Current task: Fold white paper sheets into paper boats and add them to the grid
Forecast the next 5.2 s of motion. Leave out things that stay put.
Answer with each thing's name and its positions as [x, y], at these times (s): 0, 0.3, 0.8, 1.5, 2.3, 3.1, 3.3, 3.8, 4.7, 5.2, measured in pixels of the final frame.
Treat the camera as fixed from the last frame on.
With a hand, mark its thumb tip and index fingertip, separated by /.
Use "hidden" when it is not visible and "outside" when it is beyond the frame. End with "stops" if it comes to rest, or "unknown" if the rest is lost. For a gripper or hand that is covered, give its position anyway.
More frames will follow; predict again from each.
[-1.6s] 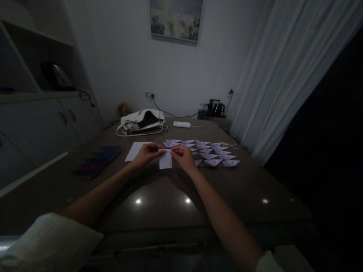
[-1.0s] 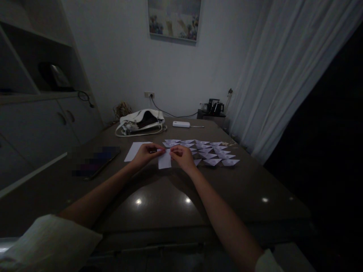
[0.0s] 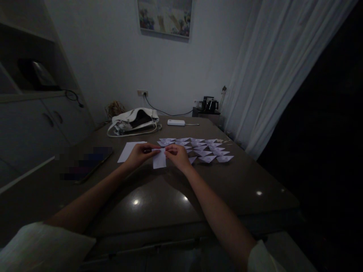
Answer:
folded white paper sheet: [159, 159] [161, 157] [161, 155] [162, 154] [159, 156] [161, 150] [161, 150] [162, 150] [159, 151] [159, 150]
left hand: [162, 152]/[161, 149] [161, 150]/[160, 148] [158, 148]/[156, 151] [159, 149]/[155, 157] [159, 150]/[152, 163] stops
right hand: [164, 152]/[165, 151] [165, 151]/[166, 150] [167, 149]/[167, 148] [168, 149]/[168, 148] [165, 150]/[166, 149] [168, 146]/[169, 144] [169, 145]/[170, 144] [169, 144]/[171, 144] [184, 171]/[184, 170] [192, 160]/[184, 158]

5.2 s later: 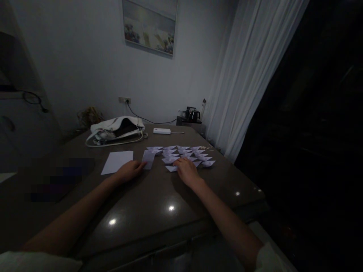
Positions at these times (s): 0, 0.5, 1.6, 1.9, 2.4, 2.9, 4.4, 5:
folded white paper sheet: [148, 159] [148, 160] [155, 164] [161, 176] [157, 180] [162, 176] [161, 172] [159, 169]
left hand: [148, 163]/[140, 174] [148, 163]/[141, 174] [153, 170]/[145, 181] [155, 173]/[152, 182] [153, 172]/[149, 180] [152, 173]/[150, 181] [156, 168]/[148, 182] [153, 165]/[147, 178]
right hand: [180, 167]/[173, 166] [178, 167]/[174, 169] [149, 163]/[150, 161] [156, 171]/[158, 172] [158, 172]/[165, 174] [165, 161]/[171, 166] [165, 155]/[170, 161] [159, 162]/[168, 168]

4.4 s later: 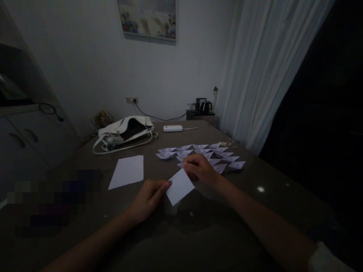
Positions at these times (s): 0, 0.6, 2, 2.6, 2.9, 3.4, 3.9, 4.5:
folded white paper sheet: [180, 187] [176, 182] [173, 174] [171, 173] [170, 174] [171, 177] [170, 174] [166, 187]
left hand: [173, 182]/[164, 200] [168, 177]/[162, 194] [168, 173]/[164, 194] [167, 173]/[168, 171] [170, 176]/[169, 168] [167, 172]/[169, 166] [164, 168]/[162, 172] [162, 186]/[160, 179]
right hand: [183, 162]/[190, 171] [175, 173]/[189, 179] [174, 170]/[173, 187] [166, 185]/[171, 175] [165, 187]/[170, 178] [172, 176]/[174, 166] [172, 173]/[172, 162] [172, 188]/[167, 174]

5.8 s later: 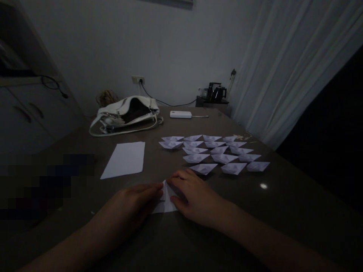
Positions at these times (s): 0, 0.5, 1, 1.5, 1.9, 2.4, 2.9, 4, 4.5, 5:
left hand: [155, 197]/[167, 191] [156, 198]/[169, 193] [154, 199]/[168, 192] [155, 198]/[168, 191] [154, 199]/[167, 191] [154, 199]/[168, 193] [158, 182]/[159, 181] [153, 189]/[150, 191] [143, 189]/[141, 194] [145, 191]/[144, 194]
right hand: [173, 197]/[166, 185] [171, 196]/[163, 183] [172, 197]/[164, 183] [172, 197]/[164, 184] [173, 197]/[164, 186] [164, 194]/[166, 188] stops

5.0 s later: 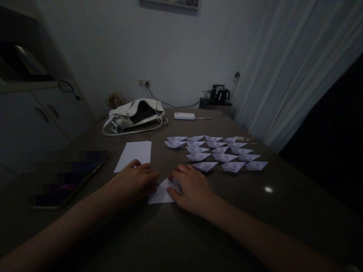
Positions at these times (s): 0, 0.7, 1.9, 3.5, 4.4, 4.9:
folded white paper sheet: [164, 193] [165, 193] [173, 198] hidden [174, 198] [175, 198]
left hand: [152, 184]/[151, 187] [151, 188]/[170, 184] [165, 200]/[170, 200] unknown
right hand: [169, 189]/[171, 180] [169, 188]/[172, 181] [178, 187]/[181, 175] [190, 175]/[191, 173] [199, 170]/[193, 171] [200, 172]/[193, 170]

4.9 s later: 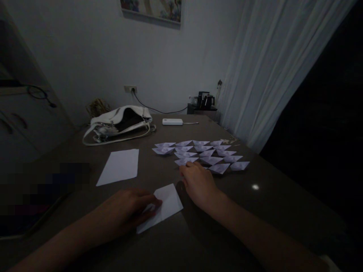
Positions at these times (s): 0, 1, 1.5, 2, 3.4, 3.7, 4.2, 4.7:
left hand: [155, 210]/[160, 209] [154, 210]/[162, 208] [153, 212]/[154, 206] [153, 211]/[154, 209] [154, 209]/[157, 207] [155, 207]/[158, 206] [153, 208]/[158, 206] [154, 209]/[161, 201]
right hand: [188, 177]/[182, 176] [165, 202]/[171, 187] [168, 202]/[171, 188] [169, 196]/[168, 188] [169, 201]/[166, 205] [168, 203]/[166, 207] [167, 210]/[163, 212] [167, 210]/[164, 212]

